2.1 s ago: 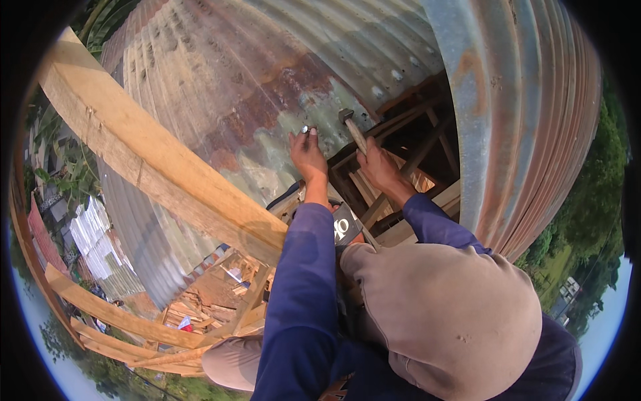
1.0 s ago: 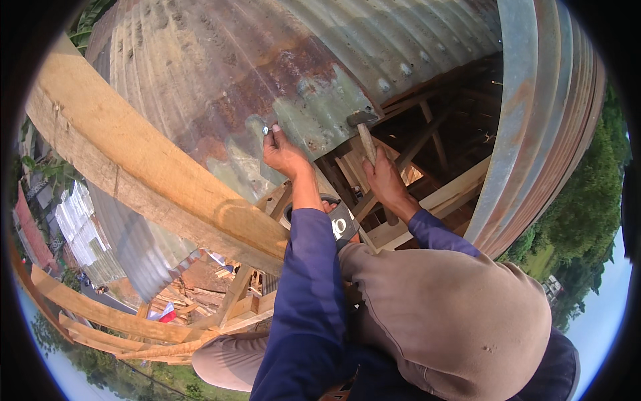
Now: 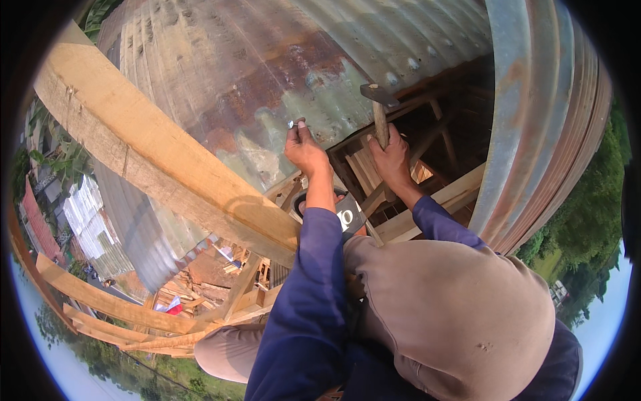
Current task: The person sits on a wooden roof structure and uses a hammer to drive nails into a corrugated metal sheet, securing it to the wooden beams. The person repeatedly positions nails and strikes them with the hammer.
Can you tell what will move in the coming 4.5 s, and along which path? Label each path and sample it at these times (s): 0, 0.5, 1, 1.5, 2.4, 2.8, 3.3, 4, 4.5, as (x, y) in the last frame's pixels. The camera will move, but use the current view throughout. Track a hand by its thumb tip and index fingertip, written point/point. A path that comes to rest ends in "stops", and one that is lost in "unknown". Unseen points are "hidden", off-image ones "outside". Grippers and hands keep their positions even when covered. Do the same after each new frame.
hammer with wooden handle: (382, 127) (368, 129) (383, 122) (370, 125) hidden hidden hidden (320, 122) (325, 124)
silver roofing nail: (291, 124) (366, 173) (219, 226) (253, 190) (241, 188) (242, 184) (255, 208) hidden hidden
left hand: (302, 122)/(306, 118) (368, 177)/(372, 168) (222, 224)/(228, 215) (247, 190)/(252, 181) (239, 189)/(243, 182) (241, 183)/(245, 181) (257, 204)/(258, 200) (246, 180)/(257, 190) (247, 182)/(258, 187)
right hand: (371, 136)/(380, 134) (358, 138)/(369, 134) (366, 125)/(375, 126) (355, 132)/(365, 133) (327, 122)/(338, 112) (326, 127)/(333, 115) (327, 129)/(339, 122) (324, 135)/(332, 125) (328, 137)/(335, 128)

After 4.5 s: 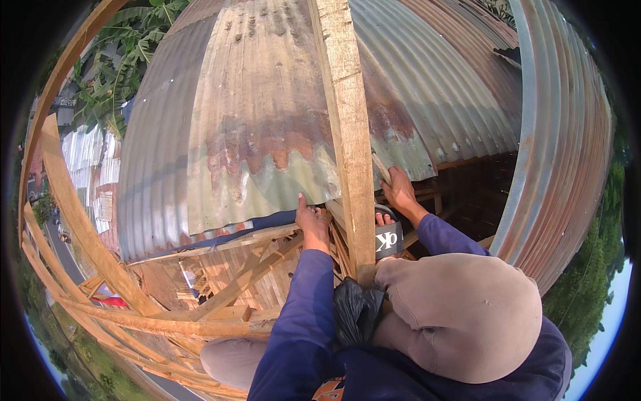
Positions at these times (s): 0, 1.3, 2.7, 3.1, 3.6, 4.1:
hammer with wooden handle: (383, 170) hidden (359, 143) (369, 131) (363, 147) (363, 135)
silver roofing nail: hidden (310, 178) (334, 161) stops
left hand: (297, 194)/(305, 202) (312, 178)/(320, 177) (337, 164)/(334, 169) (336, 163)/(333, 165) stops
right hand: (382, 181)/(389, 177) (383, 178)/(389, 172) (360, 175)/(359, 163) (359, 158)/(362, 145) (359, 159)/(359, 144) (356, 151)/(360, 136)

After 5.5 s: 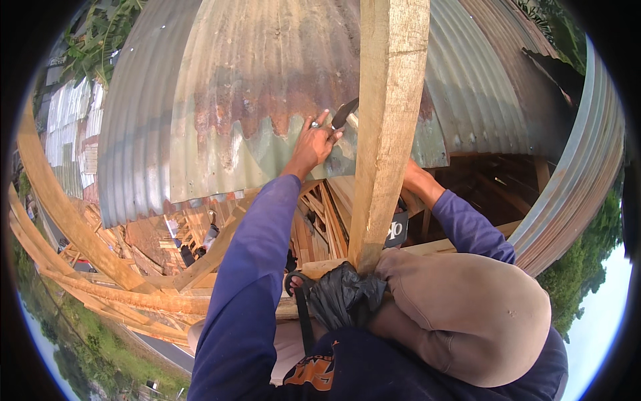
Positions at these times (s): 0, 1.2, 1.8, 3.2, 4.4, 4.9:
hammer with wooden handle: (371, 136) (378, 134) (346, 102) (385, 108) (400, 102) (380, 130)
left hand: (341, 133)/(336, 135) (346, 134)/(345, 125) (345, 134)/(342, 131) (335, 135)/(337, 132) stops
right hand: (367, 162)/(365, 151) (381, 139)/(384, 127) (336, 122)/(342, 110) (377, 146)/(378, 139) (381, 141)/(380, 128) (380, 149)/(381, 132)

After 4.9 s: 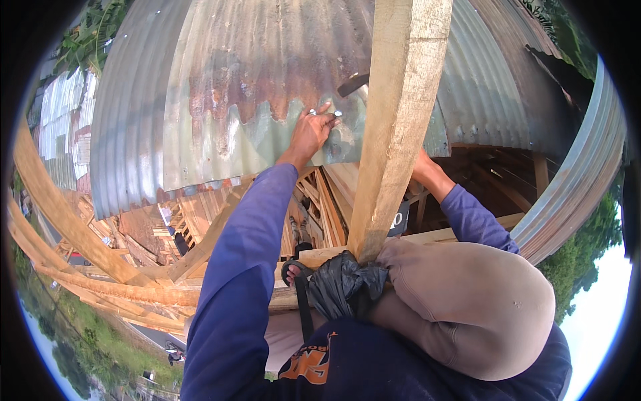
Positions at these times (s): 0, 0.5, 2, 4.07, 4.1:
hammer with wooden handle: (384, 116) (389, 105) (382, 110) (369, 128) (372, 117)
silver roofing nail: (338, 115) (338, 119) (332, 128) stops
left hand: (338, 121)/(336, 117) (337, 124)/(338, 116) (312, 118)/(320, 88) (297, 126)/(294, 108) (298, 126)/(295, 108)
right hand: (383, 136)/(384, 118) (382, 137)/(383, 129) (382, 124)/(383, 118) (377, 145)/(374, 134) (377, 142)/(374, 133)

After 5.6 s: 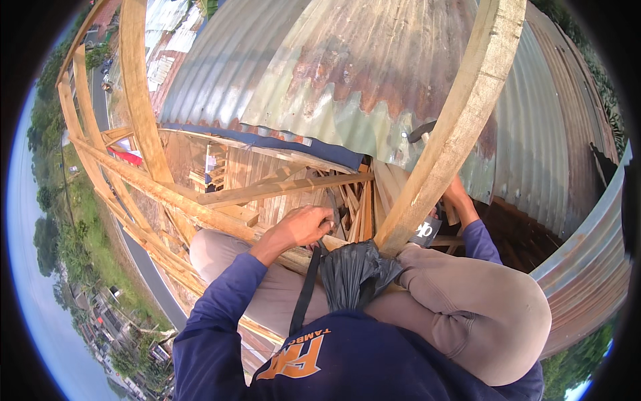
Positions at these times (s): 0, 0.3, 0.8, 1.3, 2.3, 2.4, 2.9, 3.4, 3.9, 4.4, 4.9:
hammer with wooden handle: (439, 165) (449, 160) (458, 167) (454, 173) (474, 186) (477, 190) (550, 176) (381, 24) (313, 92) (301, 106) (292, 87)
silver roofing nail: hidden hidden hidden hidden (302, 98) (309, 101) (311, 101) (311, 94) (283, 103) (260, 112) (241, 119)
left hand: (330, 221)/(326, 218) (316, 249)/(314, 243) (358, 295)/(358, 287) (366, 281)/(364, 267) (304, 95)/(298, 89) (309, 96)/(304, 91) (314, 100)/(310, 95) (309, 97)/(305, 92) (236, 116)/(235, 126) stops
right hand: (430, 173)/(430, 160) (440, 165)/(439, 158) (452, 160)/(450, 169) (446, 165)/(444, 173) (470, 175)/(467, 186) (473, 181)/(471, 194) (550, 175)/(541, 183) (372, 30)/(398, 53) (306, 97)/(325, 103) (303, 107)/(319, 104) (286, 96)/(306, 96)

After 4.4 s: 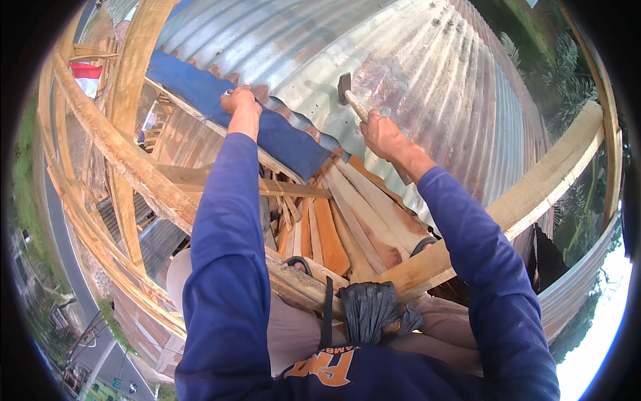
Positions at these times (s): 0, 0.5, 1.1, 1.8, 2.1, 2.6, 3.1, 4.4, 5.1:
hammer with wooden handle: (364, 115) (378, 95) (360, 116) (394, 140) (400, 121) (392, 132) (399, 133) (399, 134) (406, 110)
silver roofing nail: (289, 89) (257, 86) (315, 59) (347, 99) (344, 104) hidden hidden (356, 88) (362, 95)
left hand: (252, 82)/(243, 88) (254, 83)/(241, 88) (314, 66)/(307, 59) (342, 100)/(337, 84) (349, 102)/(342, 85) (345, 105)/(339, 87) (344, 104)/(338, 87) (361, 93)/(355, 87) (365, 90)/(358, 91)
right hand: (369, 119)/(380, 123) (370, 101)/(383, 111) (361, 123)/(371, 126) (391, 136)/(400, 140) (404, 127)/(412, 133) (393, 143)/(399, 147) (395, 137)/(404, 141) (394, 140)/(404, 148) (399, 124)/(407, 133)

